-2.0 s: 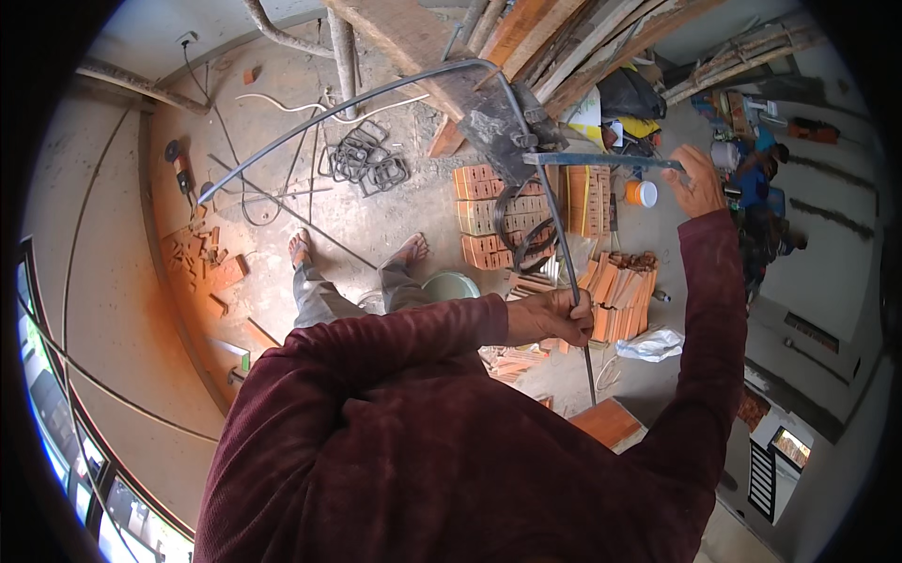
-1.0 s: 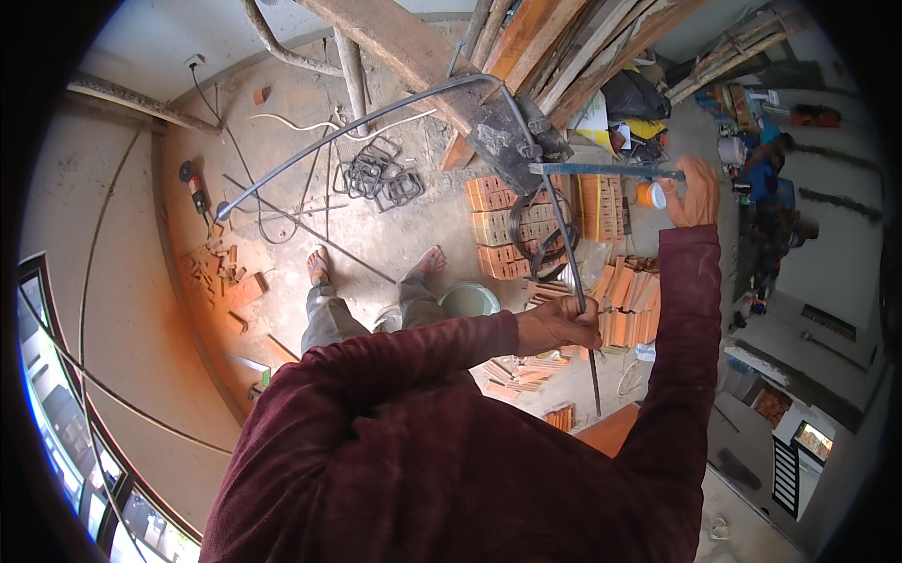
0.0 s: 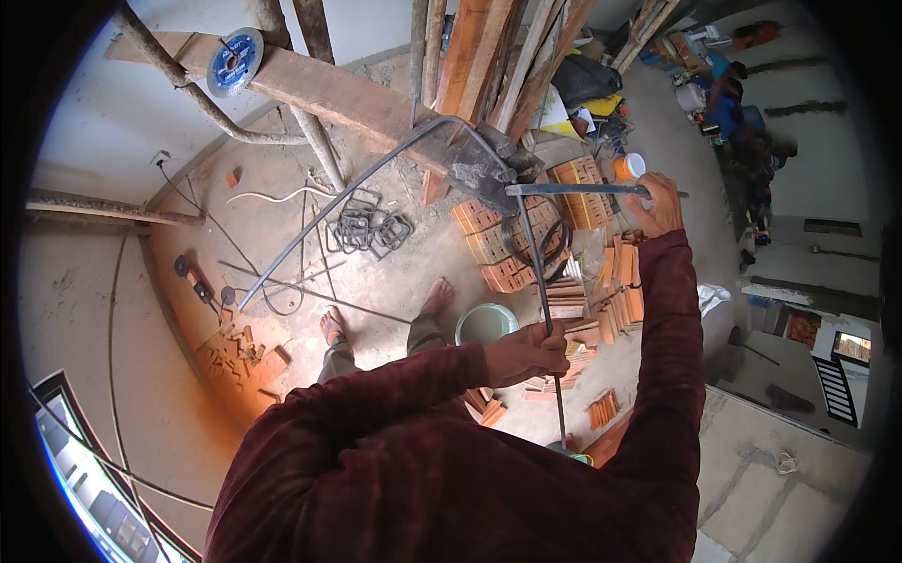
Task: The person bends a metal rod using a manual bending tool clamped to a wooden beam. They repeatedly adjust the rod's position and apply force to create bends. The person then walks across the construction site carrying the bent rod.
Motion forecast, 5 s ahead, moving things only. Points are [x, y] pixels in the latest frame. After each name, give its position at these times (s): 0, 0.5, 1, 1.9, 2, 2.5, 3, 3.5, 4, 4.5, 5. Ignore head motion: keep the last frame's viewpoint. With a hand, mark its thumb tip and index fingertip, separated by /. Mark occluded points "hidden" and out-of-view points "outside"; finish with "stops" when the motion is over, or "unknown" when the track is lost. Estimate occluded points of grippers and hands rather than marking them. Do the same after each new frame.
blue rebar bending lever: [585, 189] [583, 185] [585, 197] [580, 210] [582, 209] [580, 219] [579, 210] [579, 216] [585, 217] [590, 223] [595, 223]
left hand: [564, 365]/[544, 348] [566, 365]/[545, 347] [560, 365]/[540, 349] [524, 372]/[506, 357] [525, 375]/[507, 359] [526, 380]/[506, 359] [523, 385]/[505, 359] [529, 385]/[508, 358] [530, 386]/[510, 363] [516, 378]/[497, 362] [470, 342]/[462, 337]
right hand: [622, 195]/[641, 193] [623, 190]/[643, 188] [624, 211]/[648, 206] [618, 229]/[637, 236] [619, 226]/[638, 233] [619, 231]/[639, 235] [616, 226]/[636, 232] [617, 242]/[637, 254] [631, 254]/[644, 256] [630, 262]/[644, 273] [606, 298]/[627, 291]

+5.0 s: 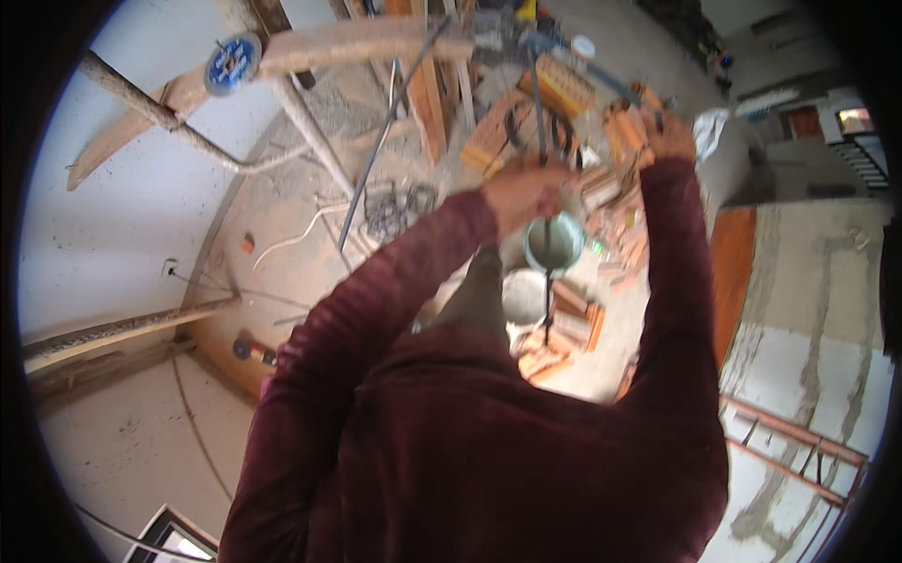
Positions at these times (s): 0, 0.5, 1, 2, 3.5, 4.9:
bent U-shaped metal rod: [492, 21] [488, 35] [482, 44] [486, 37] [483, 37] [482, 44]
blue rebar bending lever: [592, 69] [592, 79] [586, 80] [592, 86] [592, 85] [595, 175]
left hand: [568, 174]/[559, 175] [548, 238]/[548, 277] [553, 255]/[541, 285] [565, 242]/[558, 278] [548, 236]/[538, 280] [523, 242]/[510, 263]
right hand: [639, 119]/[650, 109] [636, 116]/[651, 130] [633, 95]/[644, 108] [643, 111]/[658, 130] [642, 114]/[660, 133] [570, 190]/[557, 184]

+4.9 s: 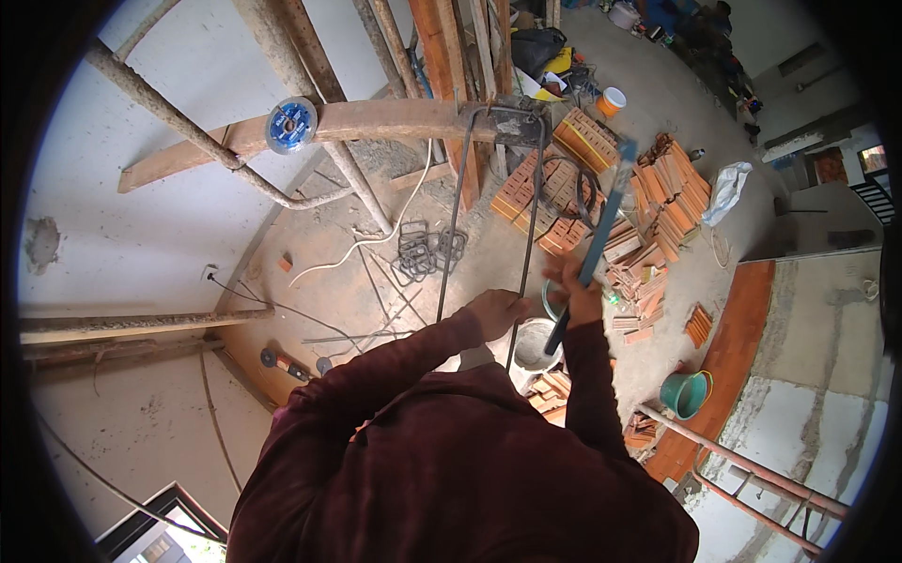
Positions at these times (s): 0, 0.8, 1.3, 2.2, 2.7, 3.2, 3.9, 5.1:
bent U-shaped metal rod: [510, 110] [509, 109] [491, 115] [611, 36] [574, 219] [575, 153] [561, 159] hidden
blue rebar bending lever: [596, 246] [552, 298] [574, 278] [631, 258] [615, 321] [618, 209] [587, 211] [652, 262]
long metal rod: hidden hidden hidden hidden hidden hidden [508, 105] [701, 238]
left hand: [527, 302]/[516, 317] [447, 252]/[447, 284] [444, 264]/[447, 294] [472, 248]/[476, 291] [519, 274]/[523, 285] [547, 205]/[541, 197] [506, 105]/[496, 111] [718, 231]/[713, 233]
right hand: [572, 260]/[563, 251] [540, 305]/[530, 320] [560, 308]/[554, 322] [589, 325]/[580, 331] [594, 340]/[587, 345] [605, 218]/[601, 224] [584, 228]/[583, 233] [631, 274]/[627, 280]

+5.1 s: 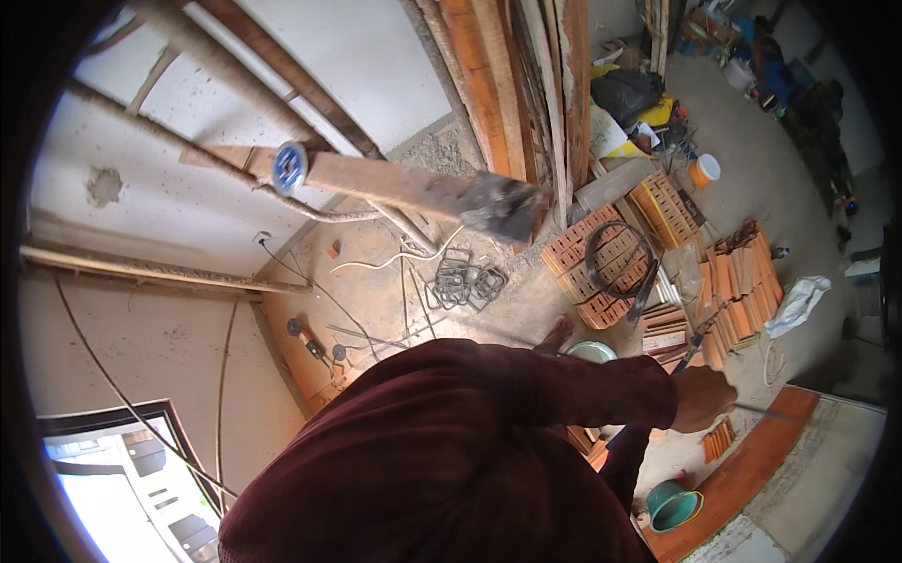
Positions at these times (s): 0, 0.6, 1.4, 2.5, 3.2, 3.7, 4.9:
blue rebar bending lever: [669, 377] [582, 392] [603, 416] [579, 406] [575, 393] [604, 413] [726, 286]
long metal rod: [700, 401] [565, 240] [580, 199] [539, 184] [516, 187] [535, 209] [531, 209]
left hand: [723, 404]/[717, 401] [595, 305]/[607, 299] [592, 224]/[593, 212] [502, 178]/[491, 172] [515, 197]/[524, 166] [501, 185]/[509, 167] [400, 154]/[399, 152]
right hand: [642, 383]/[636, 387] [559, 409]/[552, 416] [573, 432]/[568, 438] [563, 432]/[560, 430] [564, 430]/[561, 429] [580, 434]/[575, 436] [758, 351]/[762, 355]

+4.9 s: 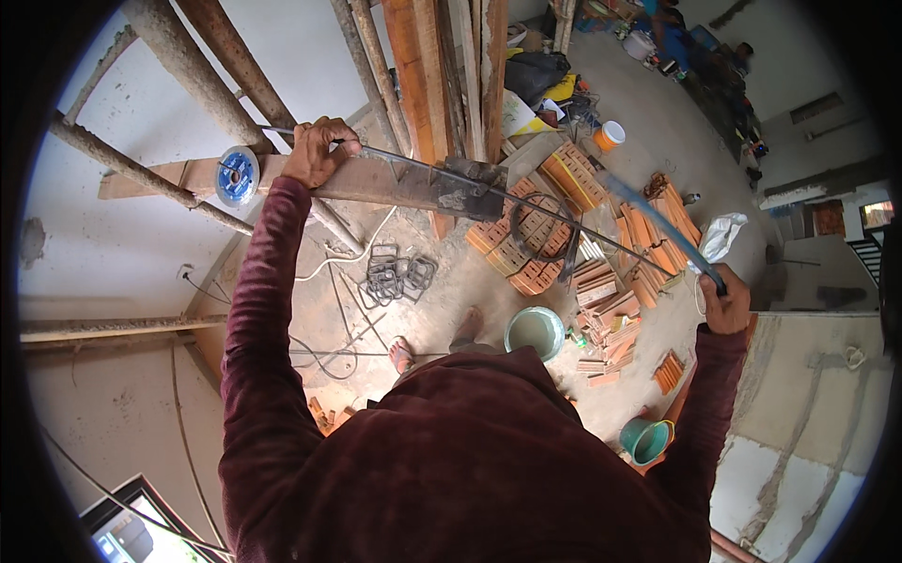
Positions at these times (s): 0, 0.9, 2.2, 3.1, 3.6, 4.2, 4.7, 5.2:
blue rebar bending lever: [668, 229] [540, 156] [535, 153] [535, 157] [505, 157] [539, 154] stops
long metal rod: [486, 189] [468, 194] [459, 186] [459, 206] [444, 210] [470, 199] stops
left hand: [357, 149]/[354, 147] [355, 147]/[346, 148] [358, 150]/[352, 149] [346, 150]/[342, 146] [328, 150]/[323, 141] [360, 150]/[347, 149] stops
right hand: [706, 274]/[708, 277] [580, 124]/[591, 112] [568, 123]/[578, 106] [581, 116]/[588, 93] [576, 117]/[580, 94] [578, 115]/[587, 93] [573, 107]/[587, 89] [572, 114]/[583, 97]

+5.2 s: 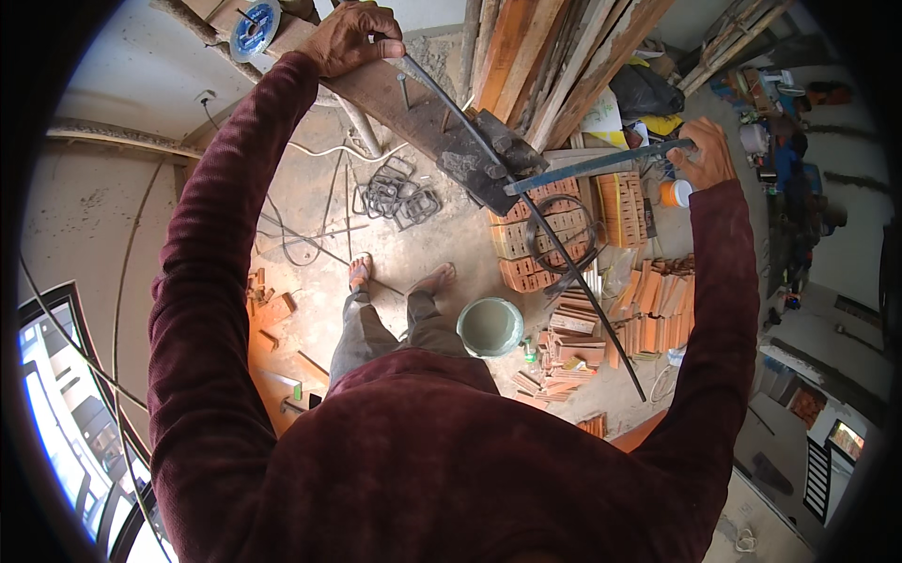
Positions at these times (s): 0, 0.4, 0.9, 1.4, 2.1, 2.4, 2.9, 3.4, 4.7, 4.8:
blue rebar bending lever: [599, 163] [597, 165] [596, 168] [600, 193] [579, 213] [598, 213] [595, 196] [606, 196] [604, 210] [601, 210]
long metal rod: [500, 163] [497, 163] [496, 155] [499, 148] [494, 149] [496, 152] [470, 129] [504, 153] [514, 166] [512, 165]
right hand: [665, 154]/[686, 145] [661, 161]/[683, 147] [663, 171]/[686, 161] [658, 219]/[684, 225] [619, 257]/[631, 263] [652, 254]/[672, 261] [652, 240]/[679, 241] [658, 228]/[681, 235] [658, 229]/[681, 241] [656, 236]/[678, 249]

